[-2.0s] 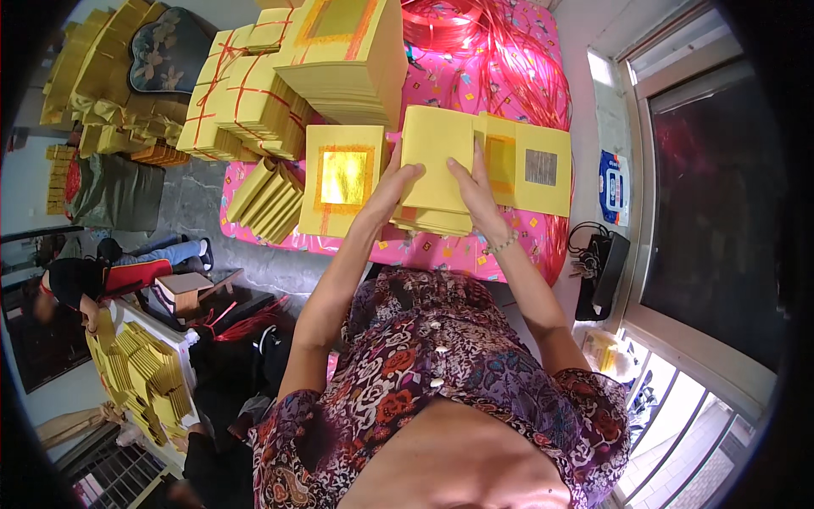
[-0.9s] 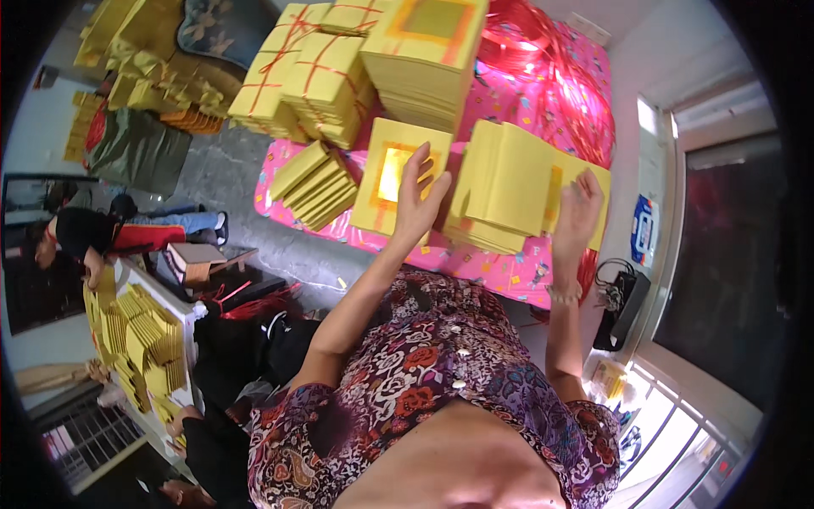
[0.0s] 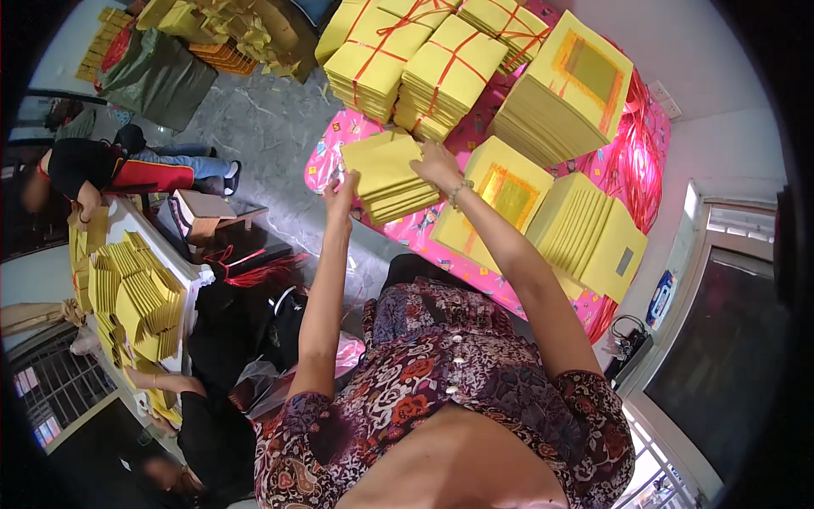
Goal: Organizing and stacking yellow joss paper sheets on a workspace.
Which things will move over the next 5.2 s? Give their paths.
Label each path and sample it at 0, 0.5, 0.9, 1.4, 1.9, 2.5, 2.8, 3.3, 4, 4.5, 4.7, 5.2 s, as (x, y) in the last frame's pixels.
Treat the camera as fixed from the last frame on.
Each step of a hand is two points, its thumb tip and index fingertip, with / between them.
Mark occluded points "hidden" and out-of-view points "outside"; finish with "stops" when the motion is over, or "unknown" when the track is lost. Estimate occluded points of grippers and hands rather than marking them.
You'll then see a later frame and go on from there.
bunch of folded yellow joss paper: (389, 177) (395, 179) (398, 178) (395, 181) (397, 180) (393, 175) (463, 198) (490, 204) (498, 187) (502, 198) stops
left hand: (349, 173)/(343, 177) (376, 179)/(378, 182) (377, 178)/(380, 178) (381, 175)/(387, 178) (380, 182)/(380, 179) (384, 214)/(354, 169) (434, 229)/(428, 167) (430, 180)/(443, 157) (467, 212)/(476, 193) (463, 213)/(474, 189) (463, 214)/(476, 191) (474, 217)/(486, 193)
right hand: (414, 160)/(429, 151) (414, 177)/(420, 170) (416, 176)/(422, 170) (417, 177)/(416, 180) (415, 177)/(413, 179) (436, 199)/(445, 158) (498, 243)/(523, 198) (511, 254)/(525, 221) (492, 251)/(539, 237) (543, 253)/(565, 226) (543, 244)/(556, 229) (529, 239)/(541, 227)

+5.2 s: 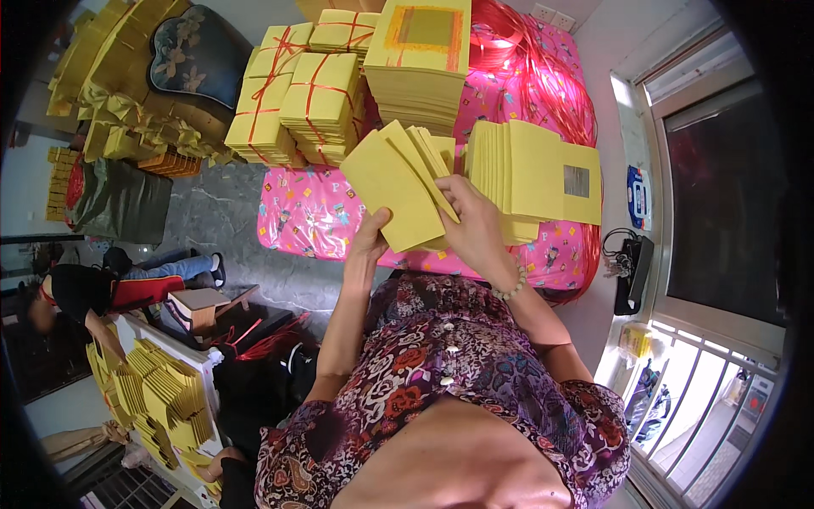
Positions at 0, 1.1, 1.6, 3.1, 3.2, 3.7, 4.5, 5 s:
bunch of folded yellow joss paper: (399, 186) (415, 192) (414, 199) (404, 190) (404, 190) (401, 189) (400, 190) (397, 195)
left hand: (384, 209)/(399, 185) (416, 234)/(378, 167) (415, 231)/(373, 168) (417, 223)/(377, 169) (417, 223)/(377, 169) (418, 224)/(376, 168) (417, 226)/(378, 172) (401, 232)/(388, 181)
right hand: (434, 202)/(439, 186) (414, 234)/(444, 172) (414, 237)/(444, 167) (419, 227)/(414, 208) (418, 227)/(413, 210) (415, 218)/(405, 197) (413, 209)/(406, 180) (435, 210)/(467, 159)

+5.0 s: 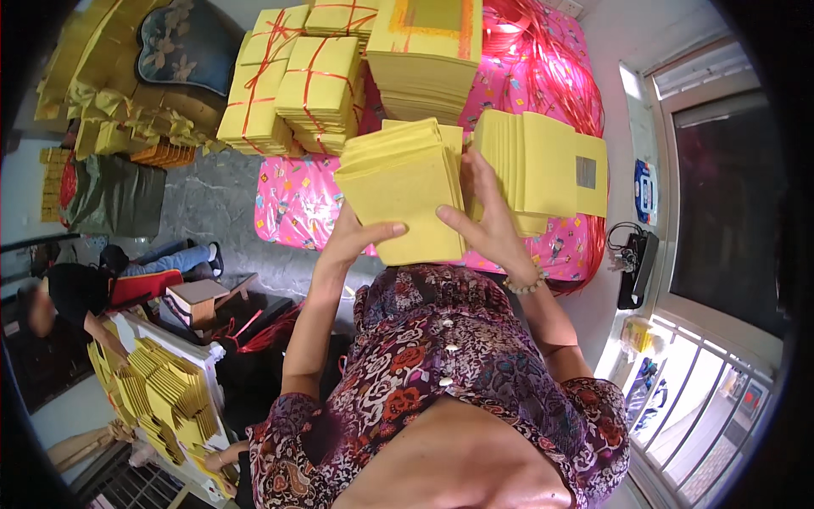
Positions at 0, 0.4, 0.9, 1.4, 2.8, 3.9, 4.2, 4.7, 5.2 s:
bunch of folded yellow joss paper: (402, 191) (441, 220) (571, 255) (540, 216) (563, 238) stops
yellow joss paper sheets with gold foil: (448, 134) (448, 134) (448, 134) (448, 134) (423, 174) (415, 174) (416, 174) (417, 168) (417, 154)
left hand: (406, 228)/(391, 172) (444, 268)/(436, 217) (570, 299)/(552, 211) (454, 248)/(454, 227) (391, 242)/(396, 223) (395, 232)/(397, 225) (394, 230)/(396, 224) (387, 226)/(391, 203) (379, 198)/(391, 185)
right hand: (441, 206)/(475, 151) (471, 250)/(492, 199) (590, 266)/(595, 239) (559, 218)/(550, 214) (428, 243)/(425, 224) (428, 238)/(433, 224) (428, 237)/(432, 222) (432, 218)/(433, 211) (433, 201)/(424, 179)

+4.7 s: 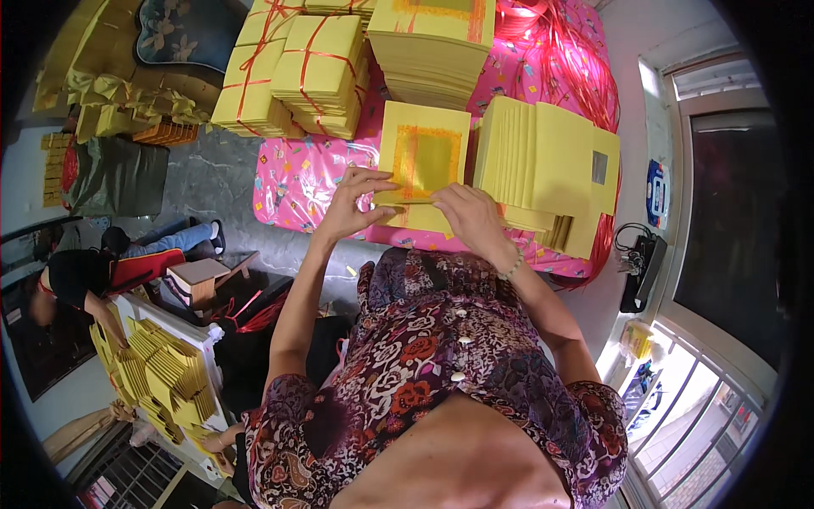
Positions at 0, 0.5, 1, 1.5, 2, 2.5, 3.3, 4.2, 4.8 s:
yellow joss paper sheets with gold foil: (424, 159) (423, 146) (421, 139) (418, 180) (415, 183) (437, 204) (465, 213) (605, 209) (649, 236)
left hand: (390, 213)/(396, 189) (383, 184)/(395, 170) (383, 158)/(384, 140) (401, 172)/(410, 162) (391, 184)/(400, 173) (406, 209)/(420, 184) (442, 207)/(452, 179) (562, 214)/(565, 165) (616, 235)/(621, 199)
right hand: (437, 207)/(439, 200) (439, 191)/(430, 168) (454, 179)/(441, 161) (442, 225)/(430, 216) (445, 234)/(434, 226) (476, 196)/(479, 184) (491, 196)/(496, 169) (580, 222)/(606, 190) (632, 237)/(645, 212)

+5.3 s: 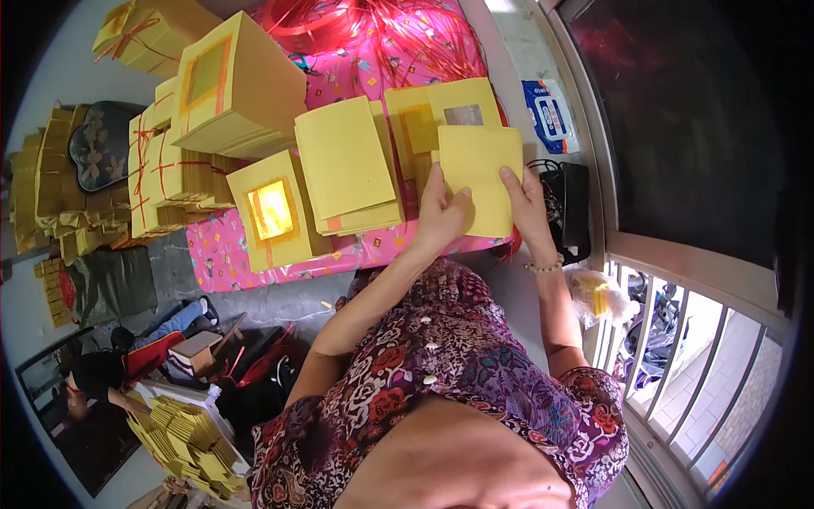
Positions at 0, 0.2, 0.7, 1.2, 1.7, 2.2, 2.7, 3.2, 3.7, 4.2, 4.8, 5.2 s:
bunch of folded yellow joss paper: (490, 198) (490, 198) (490, 198) (490, 198) (490, 198) (490, 198) (490, 198) (490, 198) (437, 193) stops
yellow joss paper sheets with gold foil: (480, 178) (470, 195) (468, 233) (458, 211) (456, 226) (461, 248) (478, 179) (456, 185) (442, 189) (446, 190) stops
left hand: (466, 191)/(461, 160) (460, 203)/(455, 178) (460, 239)/(456, 224) (450, 220)/(445, 197) (443, 233)/(439, 210) (442, 250)/(445, 221) (447, 247)/(448, 211) (446, 213)/(408, 189) (436, 210)/(416, 199) (433, 201)/(415, 171) (423, 197)/(395, 178) (440, 193)/(409, 179)
right hand: (503, 169)/(491, 160) (499, 171)/(488, 164) (493, 204)/(485, 201) (478, 226)/(473, 225) (488, 229)/(483, 225) (491, 220)/(491, 211) (500, 203)/(498, 191) (464, 217)/(465, 205) (462, 213)/(471, 205) (455, 192)/(469, 183) (449, 194)/(456, 187) (454, 193)/(454, 187)

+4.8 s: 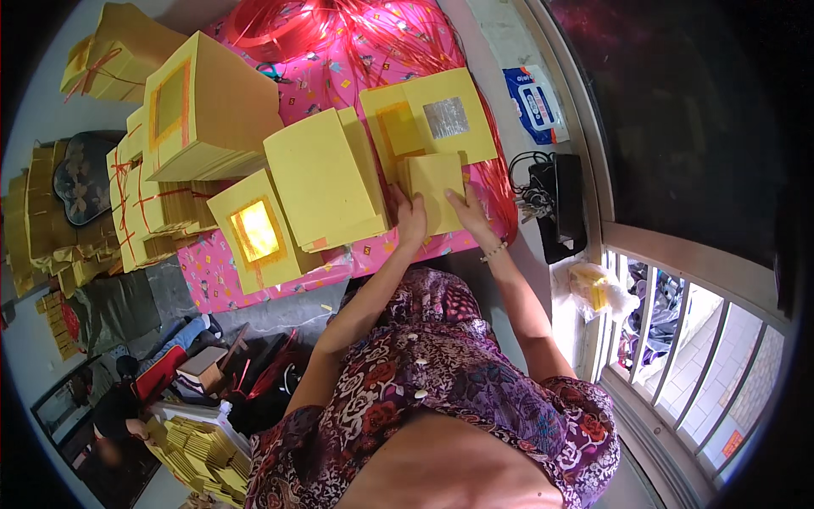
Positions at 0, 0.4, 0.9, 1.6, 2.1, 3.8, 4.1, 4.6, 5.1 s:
bunch of folded yellow joss paper: (432, 193) (437, 193) (456, 196) (429, 216) (417, 217) (436, 266) (443, 293) (381, 456) outside
left hand: (419, 197)/(388, 178) (436, 192)/(403, 177) (453, 220)/(419, 182) (439, 233)/(412, 194) (436, 235)/(408, 194) (441, 251)/(422, 195) (457, 255)/(422, 188) (468, 271)/(411, 182) (467, 278)/(381, 180)
right hand: (446, 191)/(453, 182) (451, 191)/(450, 183) (467, 212)/(475, 180) (440, 226)/(447, 189) (426, 228)/(430, 191) (465, 248)/(479, 196) (468, 240)/(487, 198) (470, 266)/(495, 200) (466, 271)/(487, 200)

